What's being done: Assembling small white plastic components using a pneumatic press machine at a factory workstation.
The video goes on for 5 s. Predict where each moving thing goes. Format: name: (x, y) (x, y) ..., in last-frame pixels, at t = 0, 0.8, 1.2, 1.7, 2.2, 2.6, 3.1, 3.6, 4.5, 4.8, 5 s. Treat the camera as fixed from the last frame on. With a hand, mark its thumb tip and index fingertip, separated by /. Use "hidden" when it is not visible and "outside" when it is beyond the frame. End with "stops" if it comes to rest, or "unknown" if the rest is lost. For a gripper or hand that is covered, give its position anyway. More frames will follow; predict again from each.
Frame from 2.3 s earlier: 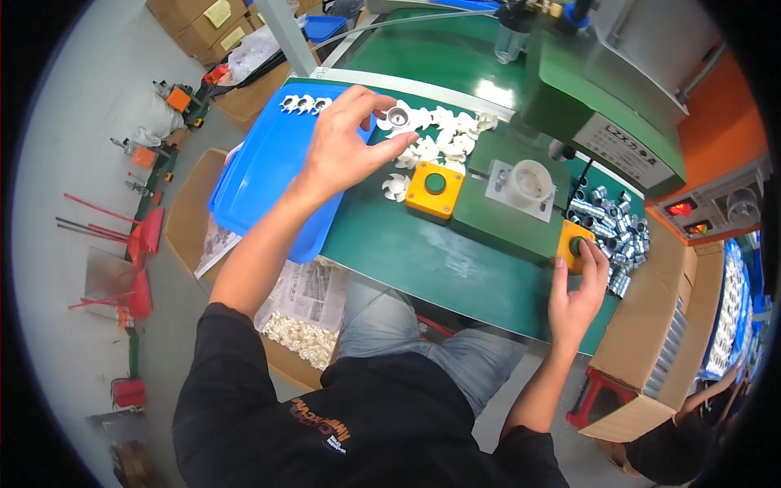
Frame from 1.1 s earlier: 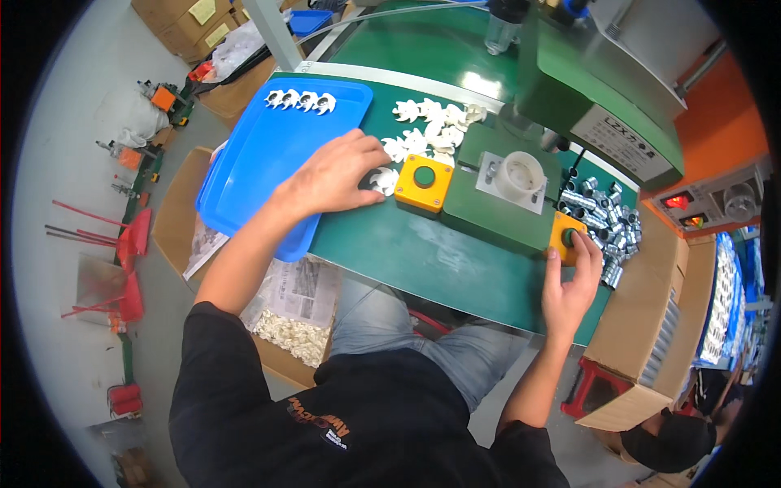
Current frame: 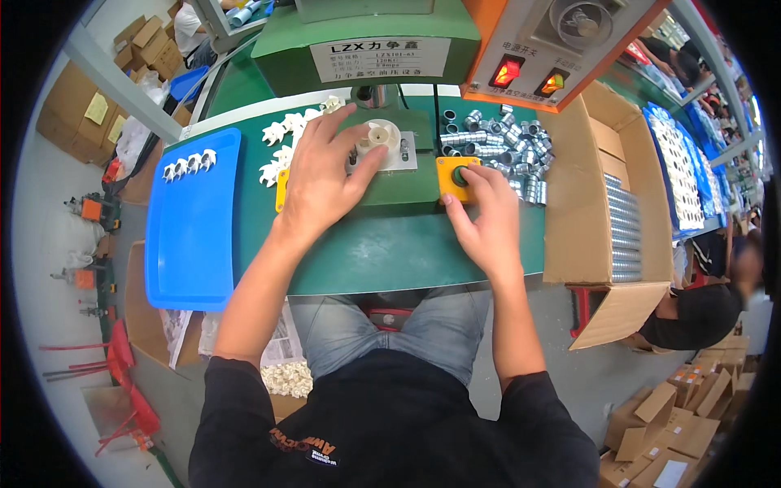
silver metal sleeve: hidden hidden (423, 109) (379, 95) (378, 101) (377, 100) (366, 123) (329, 141) (358, 227) (366, 250) (366, 250)
silver metal sleeve: hidden hidden hidden hidden (433, 148) (429, 146) (421, 137) (379, 100) hidden hidden hidden
left hand: (372, 153)/(362, 130) (358, 159)/(341, 137) (346, 162)/(335, 140) (351, 176)/(339, 153) (381, 130)/(358, 98) (388, 116)/(369, 100) (375, 139)/(358, 118) (343, 154)/(328, 129) (366, 253)/(361, 236) (323, 245)/(314, 217) (289, 223)/(274, 189)
right hand: (450, 198)/(466, 172) (443, 120)/(441, 100) (420, 129)/(437, 102) (374, 118)/(397, 83) (419, 163)/(453, 128) (417, 160)/(446, 128) (411, 151)/(438, 120) (372, 116)/(400, 85) (461, 176)/(475, 163) (452, 205)/(465, 182) (447, 205)/(460, 177)

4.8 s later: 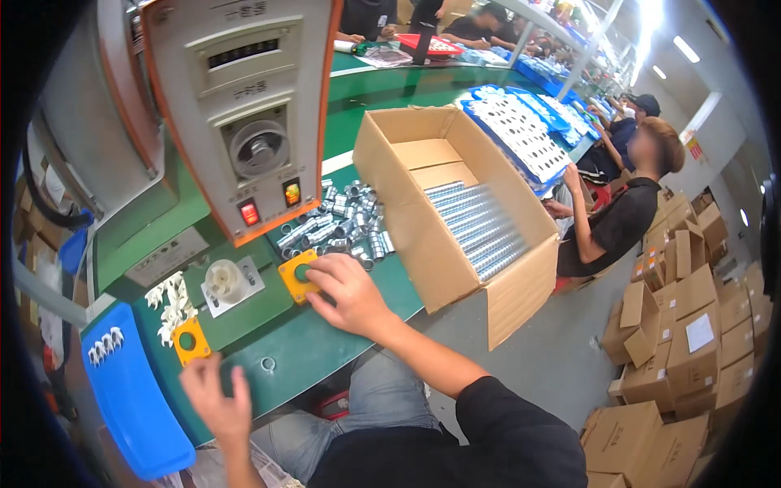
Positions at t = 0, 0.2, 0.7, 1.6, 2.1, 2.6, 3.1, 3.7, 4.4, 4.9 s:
white plastic fan impeller: (223, 279) (223, 279) (223, 279) (223, 279) (223, 279) (202, 254) (141, 346) (114, 390) (116, 362) (122, 335)
silver metal sleeve: (267, 364) (267, 364) (267, 364) (267, 364) (267, 364) (267, 294) (216, 259) (208, 244) (197, 256) (197, 256)
left hand: (234, 375)/(214, 357) (201, 368)/(175, 345) (205, 365)/(181, 343) (194, 359)/(171, 338) (227, 285)/(190, 253) (227, 261)/(201, 247) (157, 352)/(132, 335) (122, 391)/(112, 390) (127, 321)/(124, 304) (181, 277)/(163, 260)
right hand: (312, 294)/(310, 272) (308, 298)/(304, 270) (299, 300)/(301, 273) (295, 365)/(283, 352) (285, 371)/(275, 351) (269, 302)/(268, 279) (227, 264)/(231, 240) (234, 251)/(237, 226) (330, 274)/(332, 245) (370, 303)/(370, 275)

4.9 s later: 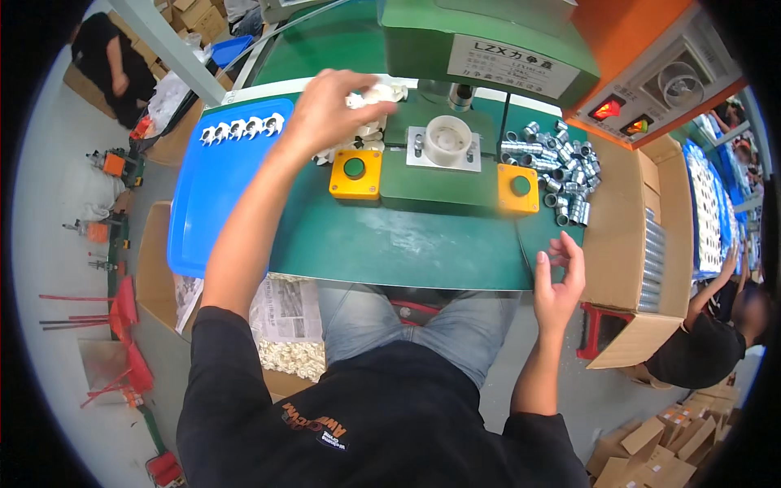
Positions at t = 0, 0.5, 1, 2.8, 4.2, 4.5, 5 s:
white plastic fan impeller: (379, 95) (456, 135) (454, 135) (460, 101) (201, 154) (214, 148) (214, 148)
white plastic fan impeller: hidden hidden hidden hidden (330, 151) (330, 151) (326, 123)
silver metal sleeve: hidden hidden hidden hidden (457, 230) (452, 254) (465, 255)
left hand: (391, 110)/(374, 85) (454, 139)/(447, 117) (449, 127)/(448, 123) (416, 153)/(410, 121) (211, 154)/(193, 146) (314, 145)/(315, 117) (328, 135)/(334, 96)
right hand: (542, 256)/(560, 234) (524, 248)/(544, 224) (524, 238)/(542, 216) (534, 113)/(534, 105) (461, 237)/(467, 212) (458, 264)/(458, 243) (515, 258)/(531, 237)

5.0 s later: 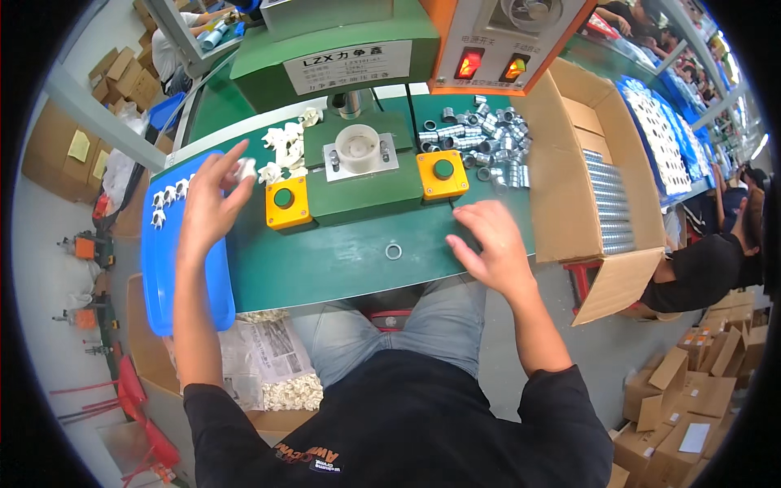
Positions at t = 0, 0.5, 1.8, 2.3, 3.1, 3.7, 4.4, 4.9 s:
white plastic fan impeller: (244, 171) (328, 149) (335, 147) (337, 148) (330, 156) (330, 156) hidden hidden
left hand: (247, 181)/(244, 144) (328, 154)/(320, 144) (333, 167)/(346, 148) (342, 163)/(347, 151) (303, 210)/(292, 191) (326, 220)/(308, 185) (307, 215)/(285, 193) (303, 174)/(283, 147)
right hand: (452, 240)/(459, 215) (421, 206)/(433, 180) (411, 207)/(422, 180) (409, 205)/(422, 177) (416, 209)/(427, 175) (429, 205)/(446, 178) (389, 200)/(405, 180) (359, 264)/(372, 252)

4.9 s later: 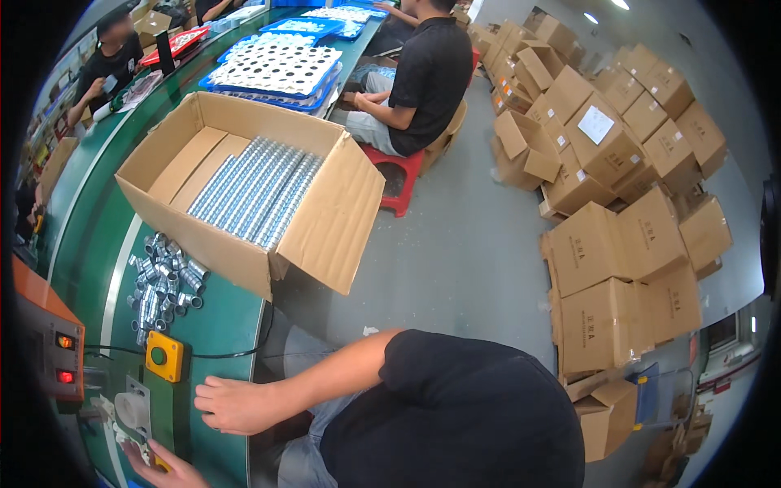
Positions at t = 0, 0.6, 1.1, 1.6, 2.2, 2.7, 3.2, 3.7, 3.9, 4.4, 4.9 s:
white plastic fan impeller: hidden hidden (98, 402) (122, 435) outside hidden hidden hidden hidden hidden hidden
white plastic fan impeller: hidden hidden hidden hidden hidden (152, 444) (151, 449) (139, 459) (121, 415) (131, 395) (134, 395)
silver metal sleeve: hidden hidden (124, 398) (108, 407) (98, 415) stops
left hand: (146, 438)/(124, 438) (136, 431)/(118, 430) (111, 394)/(94, 406) (137, 425)/(117, 430) outside unknown
right hand: (227, 436)/(220, 422) (234, 434)/(232, 427) (146, 387)/(127, 372) (122, 395)/(111, 373) (116, 376)/(102, 355) (164, 326)/(156, 315) (184, 353)/(162, 342) (185, 358)/(159, 342) stops

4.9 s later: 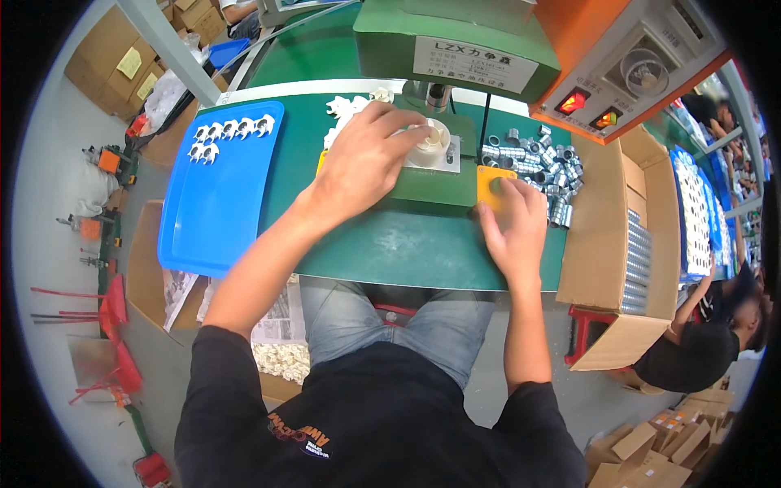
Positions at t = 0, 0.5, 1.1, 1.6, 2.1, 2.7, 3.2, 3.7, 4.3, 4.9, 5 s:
white plastic fan impeller: (428, 139) (427, 139) (415, 136) (426, 141) (426, 141) (426, 141) (426, 141) (429, 117) (240, 174) (231, 149) (231, 146)
silver metal sleeve: hidden hidden hidden hidden hidden hidden (522, 124) (476, 117) (443, 99) (459, 97) (459, 97)
left hand: (399, 148)/(424, 132) (400, 148)/(424, 136) (393, 156)/(420, 142) (346, 193)/(343, 169) (346, 194)/(337, 170) (345, 194)/(339, 170) (386, 166)/(374, 130) (443, 132)/(418, 103) (248, 185)/(233, 169) (236, 160)/(222, 147) (238, 154)/(223, 139)
right hand: (485, 207)/(505, 182) (482, 208)/(504, 183) (472, 208)/(499, 183) (486, 210)/(508, 187) (483, 211)/(501, 186) (516, 139)/(513, 121) (531, 123)/(524, 110) (465, 133)/(475, 116) (435, 118)/(455, 96) (404, 269)/(396, 243) (410, 269)/(401, 245)

